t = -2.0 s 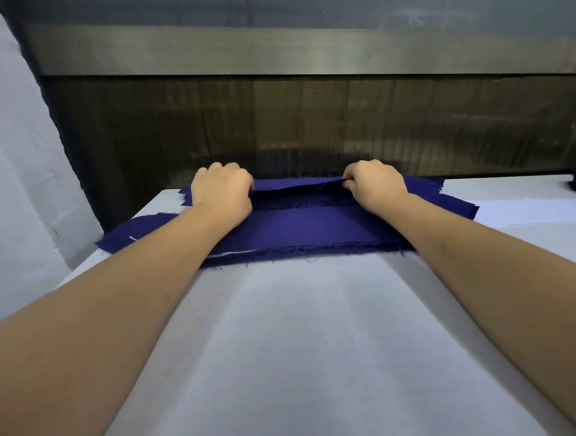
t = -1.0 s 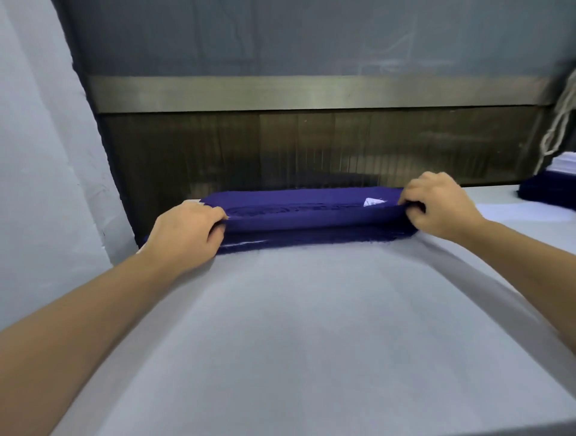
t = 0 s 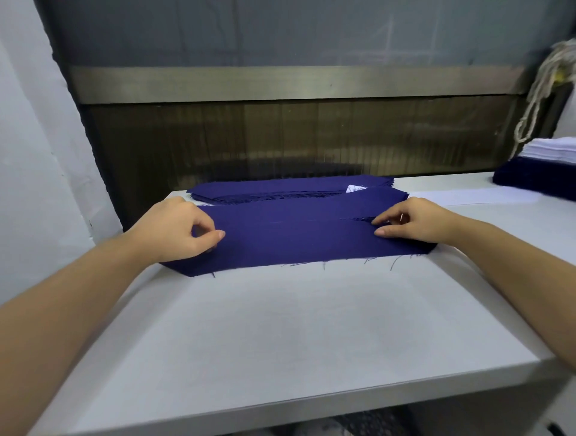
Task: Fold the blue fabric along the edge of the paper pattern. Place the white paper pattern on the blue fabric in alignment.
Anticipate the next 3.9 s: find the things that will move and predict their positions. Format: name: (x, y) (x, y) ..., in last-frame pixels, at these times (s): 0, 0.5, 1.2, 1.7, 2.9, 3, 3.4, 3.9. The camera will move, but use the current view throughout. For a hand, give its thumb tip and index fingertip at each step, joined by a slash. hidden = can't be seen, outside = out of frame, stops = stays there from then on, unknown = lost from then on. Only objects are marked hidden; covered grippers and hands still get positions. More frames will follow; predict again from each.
blue fabric piece: (297, 243) (303, 246) (308, 245) (313, 251) stops
white paper pattern: (459, 196) (459, 196) (459, 196) (459, 196) (475, 197) (477, 197) (478, 190) (456, 195)
left hand: (224, 230)/(216, 246) (246, 247)/(253, 231) (248, 232)/(249, 230) (305, 210)/(293, 207) (303, 230)/(320, 224) (305, 229)/(322, 221) (342, 212)/(347, 204) (370, 188)/(368, 185)
right hand: (374, 230)/(371, 222) (380, 223)/(376, 225) (420, 211)/(417, 194) (408, 205)/(411, 209) (418, 181)/(417, 188) (423, 174)/(419, 182) (420, 160)/(418, 164) (402, 187)/(392, 173)

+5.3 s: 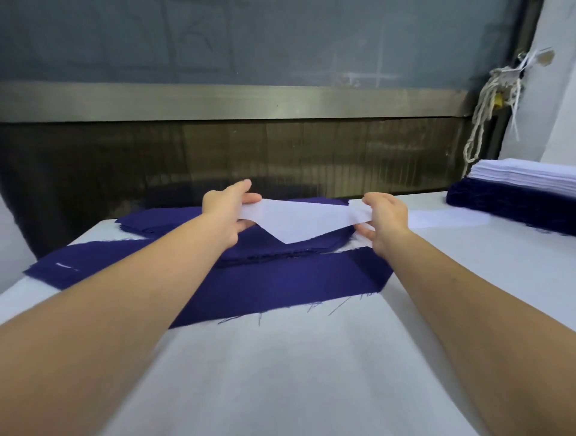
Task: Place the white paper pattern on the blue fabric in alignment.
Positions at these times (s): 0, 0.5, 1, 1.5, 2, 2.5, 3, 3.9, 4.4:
white paper pattern: (328, 218) (268, 239) (248, 258) (245, 261) (243, 261) (250, 254) (245, 264) (261, 278) (265, 280)
left hand: (250, 185)/(249, 193) (158, 244)/(168, 236) (129, 267)/(137, 255) (126, 269)/(134, 254) (128, 274)/(136, 255) (121, 282)/(133, 255) (92, 273)/(108, 255) (117, 292)/(133, 277) (122, 297)/(138, 286)
right hand: (365, 202)/(364, 198) (359, 219)/(359, 205) (375, 228)/(379, 196) (370, 219)/(362, 214) (355, 226)/(355, 222) (369, 239)/(380, 219) (373, 232)/(381, 216) (383, 233)/(391, 222) (382, 258)/(391, 228)

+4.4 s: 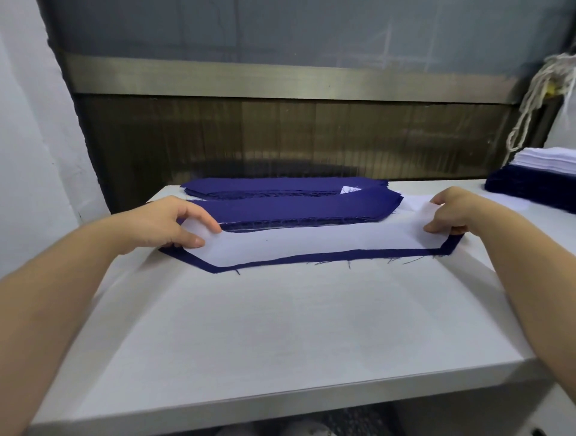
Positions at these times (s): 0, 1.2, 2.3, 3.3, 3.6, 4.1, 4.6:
white paper pattern: (500, 201) (500, 201) (500, 201) (500, 201) (449, 192) stops
left hand: (206, 242)/(220, 233) (198, 244)/(216, 236) (207, 240)/(216, 239) (270, 198)/(273, 202) (272, 208)/(275, 214) (270, 211)/(276, 213) (270, 212)/(276, 213)
right hand: (425, 230)/(433, 205) (431, 228)/(436, 218) (425, 211)/(427, 204) (408, 199)/(404, 186) (407, 188)/(405, 186) (406, 187)/(397, 181) (410, 189)/(401, 180)

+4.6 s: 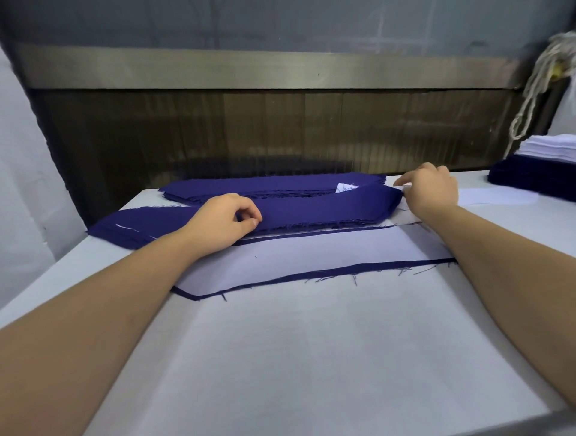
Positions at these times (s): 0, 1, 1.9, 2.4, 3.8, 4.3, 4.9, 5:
white paper pattern: (468, 196) (477, 195) (453, 196) (402, 207) (301, 235) (305, 241) (310, 252) (311, 252)
left hand: (256, 218)/(263, 219) (256, 222)/(264, 219) (260, 218)/(267, 215) (262, 218)/(286, 205) (177, 233)/(197, 230) (178, 240)/(186, 231) (177, 255)/(186, 247) (177, 262)/(186, 252)
right hand: (411, 185)/(401, 176) (419, 173)/(411, 169) (374, 167)/(376, 177) (284, 200)/(284, 197) (430, 196)/(415, 196) (428, 198)/(418, 202) (435, 224)/(416, 220) (435, 225)/(416, 220)

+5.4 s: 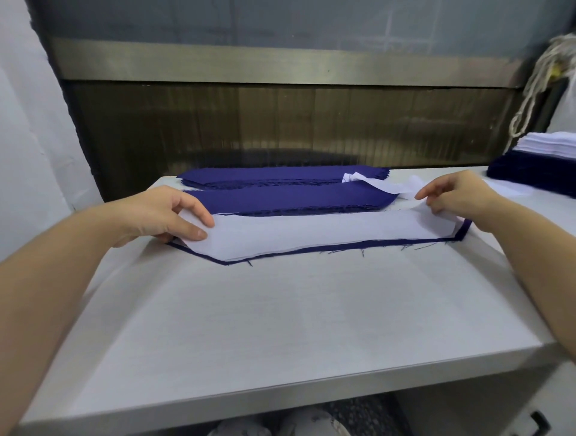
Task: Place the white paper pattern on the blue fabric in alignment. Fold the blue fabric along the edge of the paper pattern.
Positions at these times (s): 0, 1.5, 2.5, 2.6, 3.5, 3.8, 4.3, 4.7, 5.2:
white paper pattern: (320, 231) (316, 233) (292, 241) stops
blue fabric piece: (284, 173) (284, 173) (284, 173) (284, 173) (275, 164) (277, 164) (281, 170) (294, 156) (316, 184)
left hand: (206, 237)/(211, 231) (219, 223)/(217, 226) (237, 180)/(239, 166) (237, 180)/(241, 168) (245, 177)/(243, 175) (243, 175)/(237, 174) (218, 170)/(222, 168) (217, 162)/(212, 160) (216, 199)/(216, 200)
right hand: (435, 205)/(418, 202) (421, 197)/(411, 197) (314, 178)/(315, 174) (313, 181)/(316, 179) (309, 155)/(312, 155) (316, 158)/(317, 157) (350, 160)/(350, 156) (376, 143)/(367, 142) (415, 178)/(407, 175)

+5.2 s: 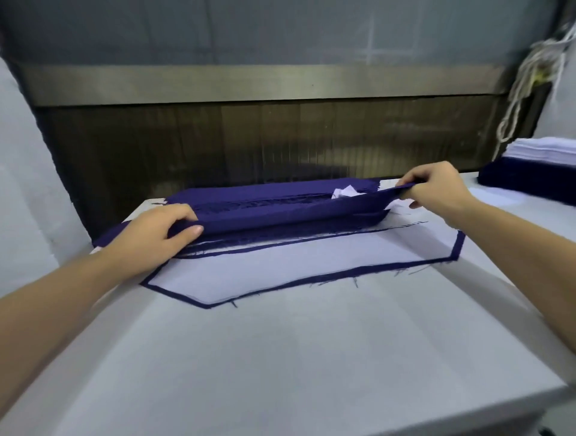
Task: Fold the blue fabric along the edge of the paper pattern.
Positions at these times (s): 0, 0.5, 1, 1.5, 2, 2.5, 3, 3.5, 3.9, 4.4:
blue fabric piece: (301, 211) (304, 234) (302, 232) (305, 257) (311, 257) (313, 255) (312, 259) (313, 259) (311, 245) (268, 224)
left hand: (198, 228)/(199, 228) (188, 227)/(194, 223) (168, 242)/(183, 233) (175, 274)/(193, 265) (176, 269)/(192, 260) (184, 268)/(198, 258) (186, 282)/(202, 272) (198, 277)/(202, 254) (189, 257)/(185, 260) (146, 218)/(154, 210)
right hand: (405, 194)/(397, 191) (443, 209)/(416, 211) (447, 209)/(418, 208) (432, 221)/(418, 222) (437, 221)/(423, 222) (449, 213)/(430, 218) (447, 219)/(430, 225) (433, 228)/(437, 230) (430, 211)/(426, 207) (375, 195)/(376, 188)

